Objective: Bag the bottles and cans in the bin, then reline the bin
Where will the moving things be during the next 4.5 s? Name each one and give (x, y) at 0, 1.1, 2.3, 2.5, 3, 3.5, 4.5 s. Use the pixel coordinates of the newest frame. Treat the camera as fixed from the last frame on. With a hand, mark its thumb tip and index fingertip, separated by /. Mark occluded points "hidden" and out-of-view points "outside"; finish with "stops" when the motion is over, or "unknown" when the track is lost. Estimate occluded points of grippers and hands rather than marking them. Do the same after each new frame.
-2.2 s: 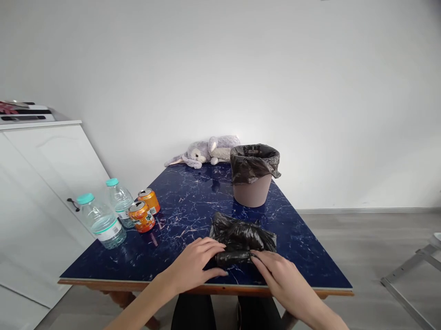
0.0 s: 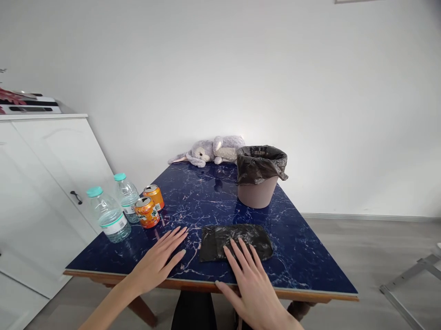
folded black trash bag: (236, 242) (265, 227) (283, 226) stops
mauve plastic bin: (258, 182) (258, 182) (258, 182) (258, 182) (256, 182) (231, 188) (215, 202)
translucent black bin liner: (261, 163) (261, 163) (261, 163) (261, 163) (254, 165) (232, 171) (215, 185)
left hand: (183, 255)/(190, 233) (184, 252)/(191, 232) (192, 254)/(196, 231) stops
right hand: (221, 284)/(223, 246) (260, 245)/(258, 228) (233, 265)/(231, 237) (233, 262)/(230, 234) (259, 159)/(262, 154) (241, 171)/(242, 172) (245, 186)/(252, 196)

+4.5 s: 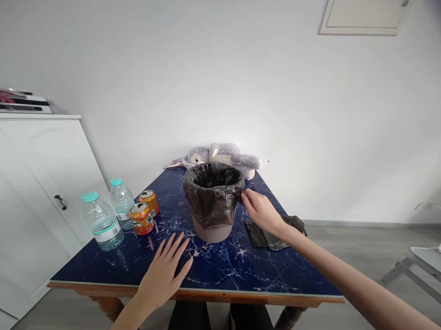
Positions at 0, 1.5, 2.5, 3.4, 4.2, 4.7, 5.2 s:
mauve plastic bin: (214, 209) (228, 214) stops
translucent black bin liner: (214, 192) (221, 198) stops
clear bottle with teal cap: (103, 223) (147, 155) hidden hidden hidden hidden hidden
clear bottle with teal cap: (123, 204) (123, 204) (124, 210) (231, 182) stops
orange soda can: (149, 203) (149, 203) (149, 203) (149, 203) (163, 164) (229, 179) (229, 179)
left hand: (189, 264)/(191, 238) (138, 152)/(123, 101) (128, 188)/(125, 180) (204, 169)/(207, 164) (159, 165)/(151, 153) (200, 170)/(195, 155) (152, 218)/(142, 204)
right hand: (242, 194)/(249, 204) (250, 243)/(251, 263) stops

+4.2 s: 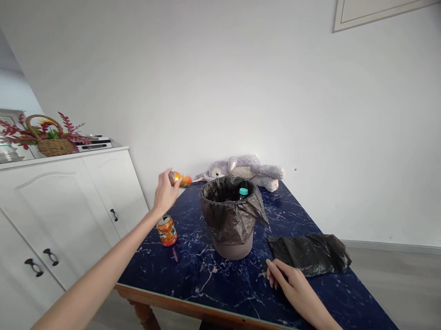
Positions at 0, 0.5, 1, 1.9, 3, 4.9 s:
translucent black bin liner: (232, 210) (232, 210) (232, 210) (232, 210) (225, 213) (233, 199)
orange soda can: (181, 180) (221, 195) (221, 195) (221, 195) (221, 195) hidden
orange soda can: (166, 231) (166, 231) (165, 230) (227, 196) (227, 196) hidden
left hand: (180, 180)/(174, 170) (213, 183)/(209, 169) (175, 227)/(169, 214) (206, 173)/(206, 176) (203, 193)/(201, 196) (205, 202)/(205, 187)
right hand: (266, 262)/(269, 282) (266, 261)/(270, 282) (266, 260)/(270, 282) (265, 260)/(269, 281) (248, 191)/(255, 196) (257, 196)/(255, 185)

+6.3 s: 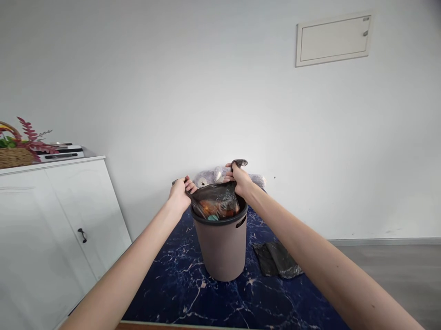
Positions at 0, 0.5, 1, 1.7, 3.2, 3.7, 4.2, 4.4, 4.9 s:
translucent black bin liner: (216, 201) (217, 199) (218, 192) (221, 198) (225, 186) (225, 177) (221, 149) (222, 159) (222, 264)
right hand: (232, 157)/(230, 166) (231, 162)/(227, 166) (236, 158)/(231, 162) (238, 156)/(235, 165) (241, 150)/(237, 154) (247, 131)/(242, 135) (257, 66)/(248, 75) (253, 64)/(248, 64) (228, 159)/(229, 173)

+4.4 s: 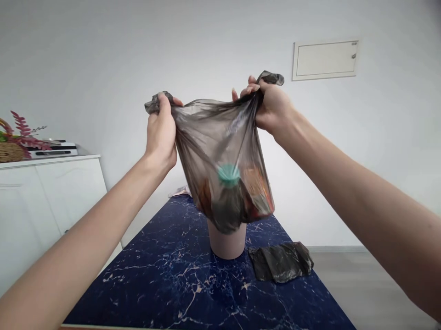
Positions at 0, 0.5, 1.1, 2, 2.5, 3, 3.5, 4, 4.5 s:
translucent black bin liner: (224, 165) (224, 265) (222, 265) (212, 275) (213, 291) (217, 286) (219, 279) (221, 279) (217, 293)
left hand: (163, 92)/(175, 106) (197, 180)/(192, 190) (221, 202)/(207, 219) (196, 217)/(198, 231) (218, 234)/(231, 228) (215, 254)/(195, 214) (209, 242)/(209, 253) (208, 221)/(223, 238) (213, 226)/(218, 233)
right hand: (256, 80)/(252, 80) (231, 166)/(232, 179) (216, 214)/(220, 225) (217, 211)/(216, 223) (180, 271)/(179, 241) unknown

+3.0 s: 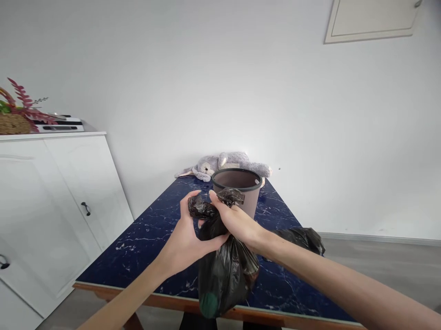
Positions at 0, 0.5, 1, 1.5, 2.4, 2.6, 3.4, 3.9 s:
translucent black bin liner: (226, 266) (228, 260) (230, 260) (225, 273) (210, 265) (211, 265) (230, 259) (250, 251)
left hand: (224, 235)/(202, 192) (217, 221)/(216, 233) (217, 199)/(232, 218) (222, 205)/(226, 213) (203, 204)/(205, 207) (205, 204)/(210, 210) (223, 208)/(230, 214) (204, 218)/(207, 211)

